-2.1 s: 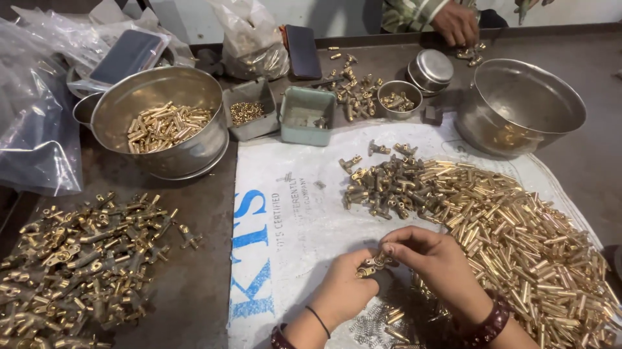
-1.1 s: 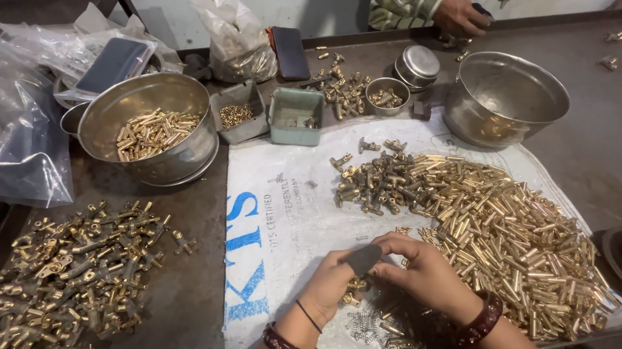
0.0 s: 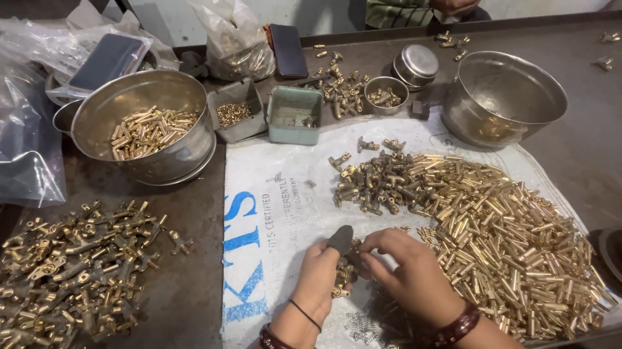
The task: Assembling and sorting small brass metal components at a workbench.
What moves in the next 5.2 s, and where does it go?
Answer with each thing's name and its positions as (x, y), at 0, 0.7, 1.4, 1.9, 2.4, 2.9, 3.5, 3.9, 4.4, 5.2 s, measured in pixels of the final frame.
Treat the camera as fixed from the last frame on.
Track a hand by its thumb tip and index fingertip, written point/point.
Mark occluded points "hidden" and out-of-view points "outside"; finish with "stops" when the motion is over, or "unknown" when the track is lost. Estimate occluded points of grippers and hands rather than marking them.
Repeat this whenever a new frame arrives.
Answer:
handful of brass valve fittings: (346, 271) (288, 251) hidden hidden hidden hidden hidden hidden hidden hidden
T-shaped brass fitting: hidden hidden hidden (359, 242) (354, 242) (370, 262) (367, 256) (369, 257) (372, 258) (370, 280)
small brass tube: hidden hidden hidden hidden hidden hidden hidden (411, 211) (377, 248) (375, 272)
left hand: (341, 242)/(352, 249) (281, 221)/(295, 220) (355, 240)/(347, 217) (344, 252)/(348, 234) (353, 252)/(357, 233) (373, 272)/(376, 248) (374, 268)/(376, 255) (373, 272)/(378, 258) (371, 276)/(382, 264) (372, 271)/(386, 268)
right hand: (368, 261)/(368, 250) (394, 258)/(395, 252) (430, 196)/(426, 186) (362, 248)/(357, 235) (389, 235)/(383, 224) (389, 259)/(386, 247) (417, 219)/(421, 209) (415, 219)/(423, 215) (390, 244)/(380, 235) (389, 262)/(380, 252)

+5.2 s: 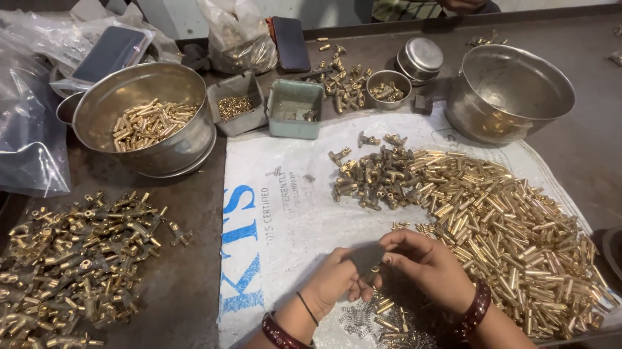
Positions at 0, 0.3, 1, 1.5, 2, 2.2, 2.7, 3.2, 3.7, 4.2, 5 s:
T-shaped brass fitting: (369, 276) (364, 277) (356, 264) (352, 255) (353, 258) (356, 259) (351, 267) hidden hidden hidden hidden
T-shaped brass fitting: hidden hidden hidden hidden hidden hidden (397, 200) (362, 243) (340, 234) (362, 258) (358, 246)
left hand: (371, 267)/(386, 265) (375, 258)/(383, 259) (358, 247)/(369, 261) (344, 233)/(361, 258) (347, 243)/(356, 250) (349, 240)/(357, 246) (353, 252)/(363, 260) (367, 263)/(368, 236) (349, 247)/(355, 235) (364, 268)/(371, 246) (358, 263)/(373, 245)
right hand: (389, 258)/(380, 248) (378, 268)/(373, 247) (414, 233)/(409, 225) (399, 224)/(401, 220) (366, 263)/(367, 253) (369, 263)/(370, 253) (407, 210)/(409, 202) (378, 234)/(383, 221) (364, 283)/(362, 278) (380, 251)/(375, 236) (404, 190)/(403, 187)

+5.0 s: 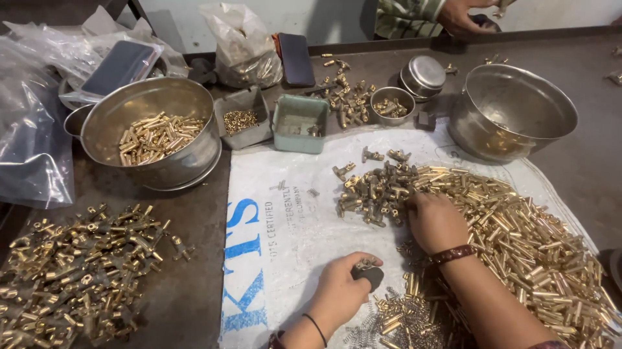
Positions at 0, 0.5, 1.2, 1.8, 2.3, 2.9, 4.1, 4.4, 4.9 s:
T-shaped brass fitting: (365, 265) (372, 267) (379, 278) (359, 279) (357, 271) (362, 277) hidden hidden hidden
T-shaped brass fitting: hidden hidden hidden hidden hidden hidden (359, 248) (335, 243) (372, 268)
small brass tube: hidden (392, 253) (389, 270) hidden hidden hidden hidden hidden hidden
left hand: (365, 283)/(380, 265) (371, 284)/(378, 266) (379, 300)/(390, 294) (364, 254)/(374, 275) (349, 255)/(365, 269) (356, 257)/(368, 268) (367, 258)/(377, 255) (344, 261)/(350, 243) (374, 284)/(378, 268)
right hand: (412, 208)/(410, 204) (399, 256)/(389, 245) (400, 268)/(394, 260) (400, 280)/(394, 269) (383, 305)/(381, 295) (378, 277)/(378, 268) (395, 249)/(388, 234) (369, 315)/(374, 310) (400, 267)/(394, 251)

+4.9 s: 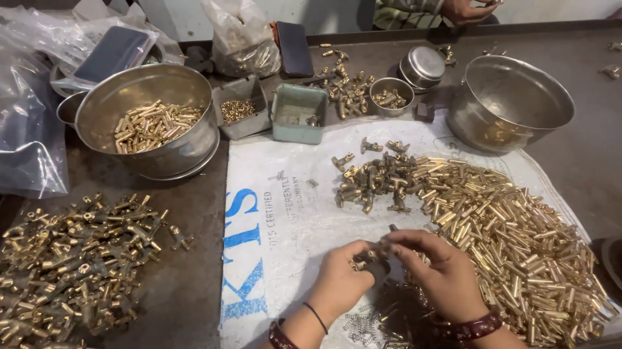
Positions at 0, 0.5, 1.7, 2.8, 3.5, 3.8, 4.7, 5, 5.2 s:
T-shaped brass fitting: (371, 255) (378, 256) (383, 265) (359, 263) (356, 262) (361, 264) (370, 278) hidden hidden
left hand: (373, 270)/(377, 255) (377, 273)/(383, 258) (383, 280)/(394, 257) (365, 249)/(375, 258) (355, 245)/(370, 259) (355, 242)/(371, 259) (369, 254)/(382, 268) (375, 267)/(385, 267) (368, 253)/(379, 252)
right hand: (400, 252)/(394, 238) (415, 235)/(410, 225) (401, 253)/(392, 242) (417, 252)/(416, 243) (402, 254)/(403, 246) (379, 267)/(378, 255) (397, 263)/(394, 254) (401, 250)/(401, 236) (393, 246)/(398, 235)

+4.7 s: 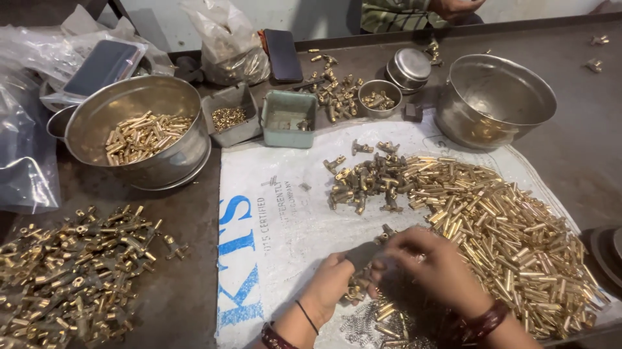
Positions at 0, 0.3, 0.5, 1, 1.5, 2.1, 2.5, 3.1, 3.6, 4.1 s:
T-shaped brass fitting: (386, 235) (383, 235) (382, 240) (337, 225) (353, 236) (368, 252) (367, 251) (366, 258) (364, 264) (352, 271)
small brass tube: hidden hidden hidden hidden hidden hidden hidden (387, 238) (368, 259) hidden
left hand: (361, 255)/(375, 268) (368, 267)/(378, 266) (361, 254)/(372, 252) (345, 234)/(358, 225) (350, 249)/(359, 230) (379, 264)/(382, 248) (377, 262)/(377, 252) (377, 271)/(380, 260) (380, 282)/(388, 272) (362, 244)/(372, 259)
right hand: (389, 262)/(386, 253) (393, 249)/(392, 234) (385, 245)/(389, 234) (386, 283)/(383, 276) (382, 281)/(383, 270) (390, 257)/(389, 248) (414, 207)/(409, 197) (388, 247)/(378, 236) (381, 260)/(374, 247) (409, 240)/(407, 233)

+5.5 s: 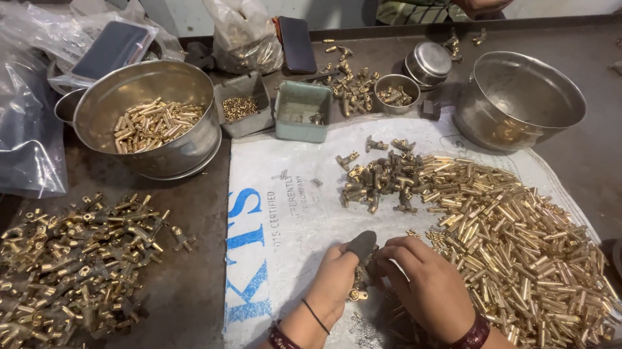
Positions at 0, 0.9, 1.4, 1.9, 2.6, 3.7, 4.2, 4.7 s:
T-shaped brass fitting: (367, 267) (348, 252) hidden hidden hidden hidden hidden hidden
small heap of T-shaped brass fittings: (380, 176) (380, 176) (380, 176) (380, 176) (387, 186) (376, 215) (375, 216) (379, 224)
left hand: (361, 249)/(376, 250) (345, 231)/(360, 243) (126, 237)/(97, 223) (341, 223)/(334, 185) (354, 170)/(339, 148) (331, 230)/(329, 215) (335, 259)/(333, 233) (337, 256)/(342, 224)
right hand: (384, 268)/(382, 257) (410, 267)/(413, 259) (411, 267)/(409, 261) (413, 268)/(414, 261) (417, 141)/(417, 137) (416, 225)/(409, 210) (419, 250)/(414, 236) (403, 285)/(398, 274)

